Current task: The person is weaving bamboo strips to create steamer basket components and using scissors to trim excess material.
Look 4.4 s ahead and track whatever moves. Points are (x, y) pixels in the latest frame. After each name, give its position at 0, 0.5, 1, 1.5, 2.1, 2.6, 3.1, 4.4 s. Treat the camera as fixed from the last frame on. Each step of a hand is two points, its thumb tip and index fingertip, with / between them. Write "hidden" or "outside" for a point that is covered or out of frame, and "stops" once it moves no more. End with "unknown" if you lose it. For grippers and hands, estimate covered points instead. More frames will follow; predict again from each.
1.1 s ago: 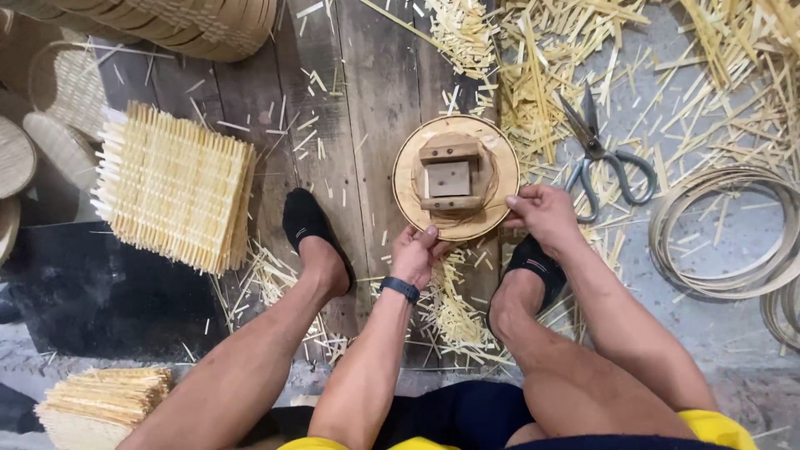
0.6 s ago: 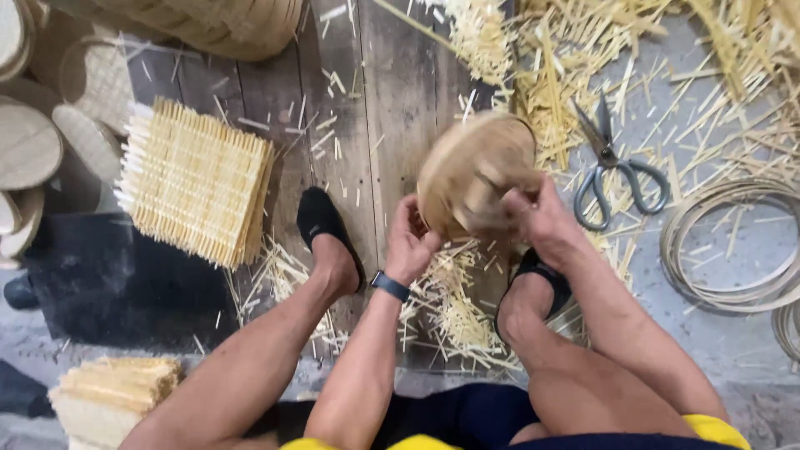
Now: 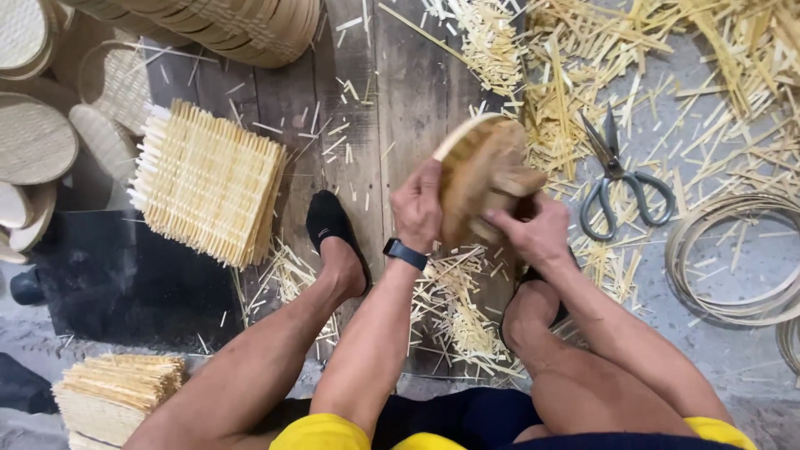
round wooden mold with handle: (488, 183) (589, 205) (495, 197) (477, 180) (473, 177) (472, 168) (468, 163) hidden
round woven bamboo tray: (460, 160) (427, 135) outside outside hidden hidden hidden hidden
square woven bamboo mat: (206, 184) (206, 184) (206, 184) (205, 169) (198, 182) (227, 169) (228, 160) (470, 159)
left hand: (432, 165)/(435, 160) (392, 178)/(398, 174) (449, 190)/(447, 189) (275, 203)/(263, 199) (256, 214)/(245, 215) (286, 211)/(248, 198) (187, 196)/(195, 202) (409, 173)/(398, 163)
right hand: (489, 214)/(506, 199) (608, 234)/(599, 210) (579, 203)/(529, 202) (523, 216)/(513, 218) (521, 204)/(511, 209) (521, 202)/(513, 209) (523, 201)/(517, 214) (527, 166)/(549, 145)

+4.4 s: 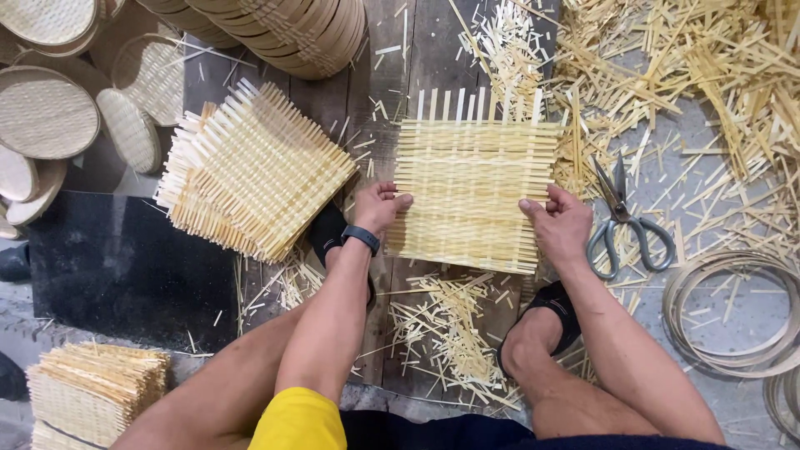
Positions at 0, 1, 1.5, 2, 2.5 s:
thin bamboo strip hoop: hidden (762, 316) (779, 255) (572, 314) (547, 302)
left hand: (409, 197)/(399, 187) (462, 251)/(491, 207) (548, 198)/(538, 161) (508, 208)/(538, 211) (464, 154)/(486, 229)
right hand: (523, 202)/(542, 187) (711, 335)/(714, 332) (651, 311)/(644, 300) (537, 235)/(550, 213) (500, 230)/(508, 220)

